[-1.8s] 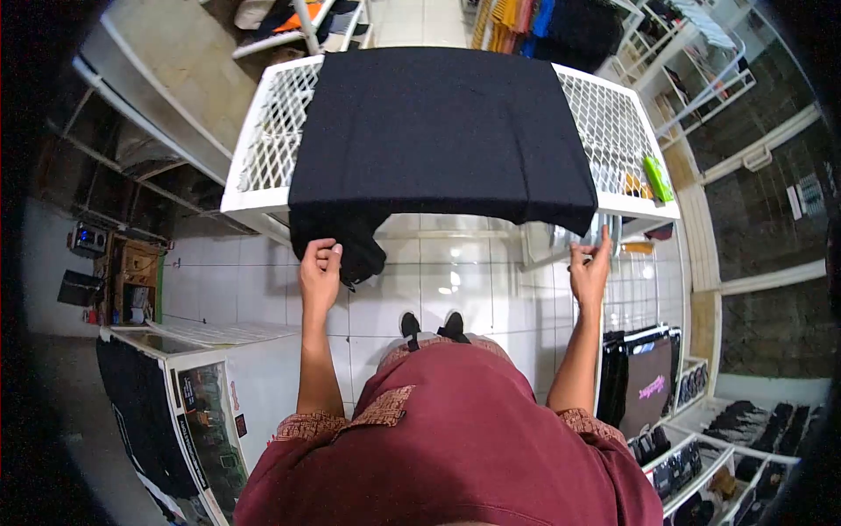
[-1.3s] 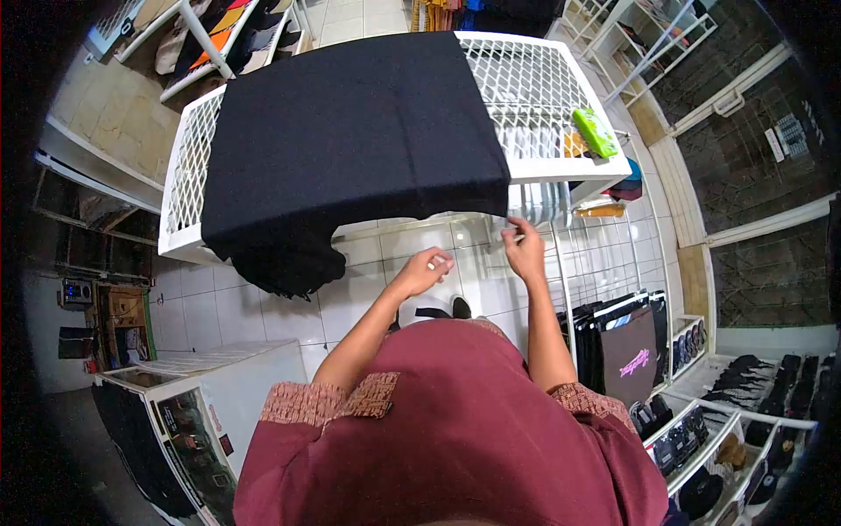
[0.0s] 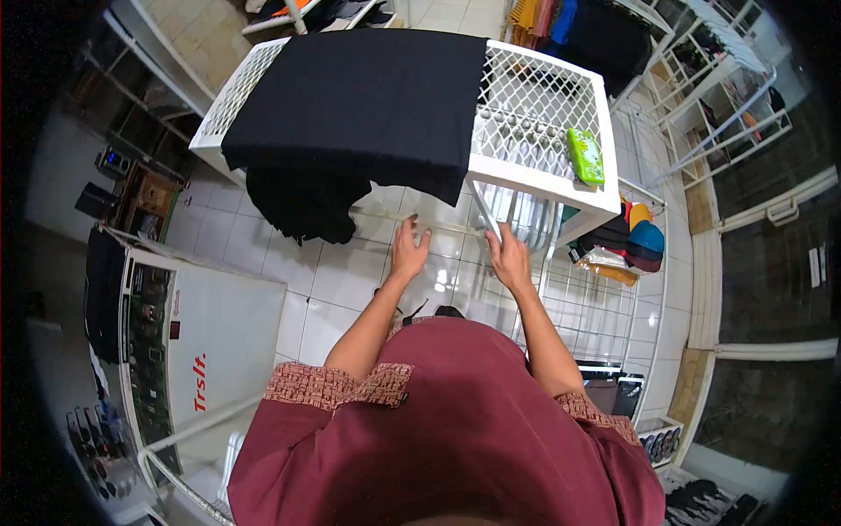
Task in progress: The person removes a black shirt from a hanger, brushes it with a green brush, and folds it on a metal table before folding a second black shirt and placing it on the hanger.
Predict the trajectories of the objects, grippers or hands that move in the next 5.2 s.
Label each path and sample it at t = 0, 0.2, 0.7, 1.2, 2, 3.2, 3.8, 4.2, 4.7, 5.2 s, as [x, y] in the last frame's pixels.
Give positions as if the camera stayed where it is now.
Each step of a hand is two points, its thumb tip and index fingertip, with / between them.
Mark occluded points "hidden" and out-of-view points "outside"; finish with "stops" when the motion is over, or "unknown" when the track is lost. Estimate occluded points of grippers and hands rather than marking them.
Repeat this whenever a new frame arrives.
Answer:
white hanger with red label: [481, 206] [418, 216] [363, 257] [353, 195] [314, 191] [365, 168] [378, 172] [394, 147] hidden hidden
left hand: [429, 231]/[413, 215] [395, 244]/[372, 221] [352, 280]/[347, 259] [280, 189]/[270, 173] [243, 162]/[253, 137] [225, 156]/[239, 124] [279, 116]/[285, 95] [285, 108]/[287, 99] [280, 104]/[278, 95] [295, 112]/[288, 103]
right hand: [490, 233]/[494, 223] [473, 259]/[479, 253] [402, 272]/[386, 249] [393, 213]/[378, 186] [343, 206]/[327, 182] [361, 151]/[370, 131] [364, 119]/[364, 100] [439, 131]/[433, 108] [387, 131]/[393, 125] [359, 115]/[378, 105]

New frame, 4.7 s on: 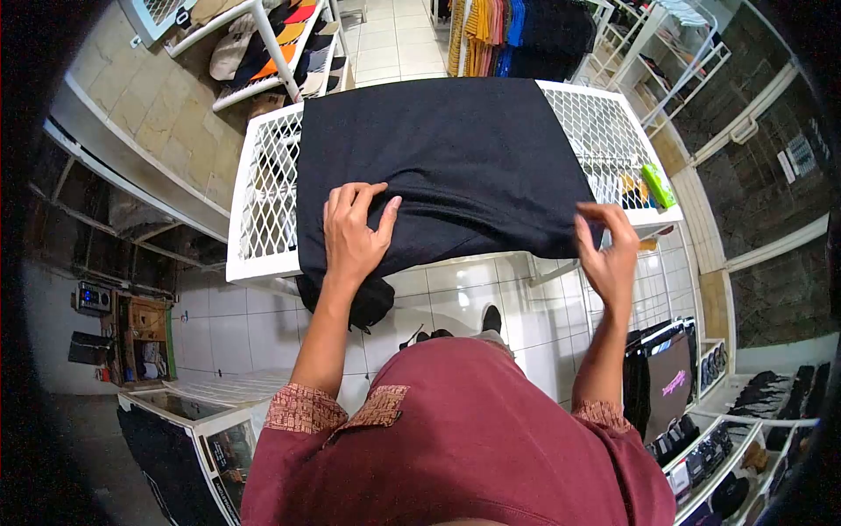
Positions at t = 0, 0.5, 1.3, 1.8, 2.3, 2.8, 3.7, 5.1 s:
black t-shirt with oval logo: [436, 168] [435, 170] [436, 169] [433, 173] [431, 207] [427, 174] [430, 178] [418, 178]
left hand: [394, 200]/[381, 188] [405, 205]/[382, 194] [367, 262]/[354, 231] [341, 264]/[338, 267] [365, 311]/[353, 309] [396, 232]/[372, 213] [354, 263]/[355, 250] [393, 233]/[355, 186]
right hand: [578, 221]/[580, 214] [490, 196]/[505, 181] [521, 245]/[531, 212] [545, 234]/[545, 236] [521, 274]/[533, 270] [488, 211]/[506, 192] [535, 240]/[533, 221] [518, 218]/[535, 162]

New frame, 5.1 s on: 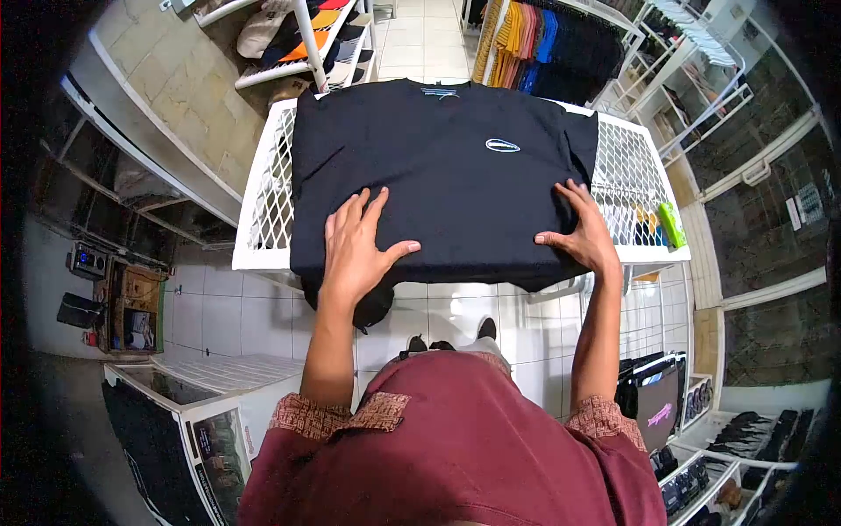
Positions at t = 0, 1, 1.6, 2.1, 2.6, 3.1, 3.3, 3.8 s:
black t-shirt with oval logo: [440, 187] [429, 169] [439, 168] [442, 179] [431, 138] [358, 171] [341, 186] [341, 194]
white hanger with red label: hidden hidden hidden [443, 69] [415, 20] [319, 22] [295, 34] [287, 51]
left hand: [414, 244]/[381, 190] [418, 240]/[384, 185] [401, 198]/[379, 168] [404, 147]/[388, 119] [395, 39]/[378, 36] [300, 52]/[285, 54] [278, 66]/[264, 70] [277, 89]/[261, 96]
right hand: [538, 243]/[561, 189] [450, 90]/[455, 87] [458, 92]/[452, 84] [440, 23]/[434, 21] [434, 2]/outside [315, 63]/[350, 57] [298, 71]/[314, 66] [296, 70]/[303, 81]

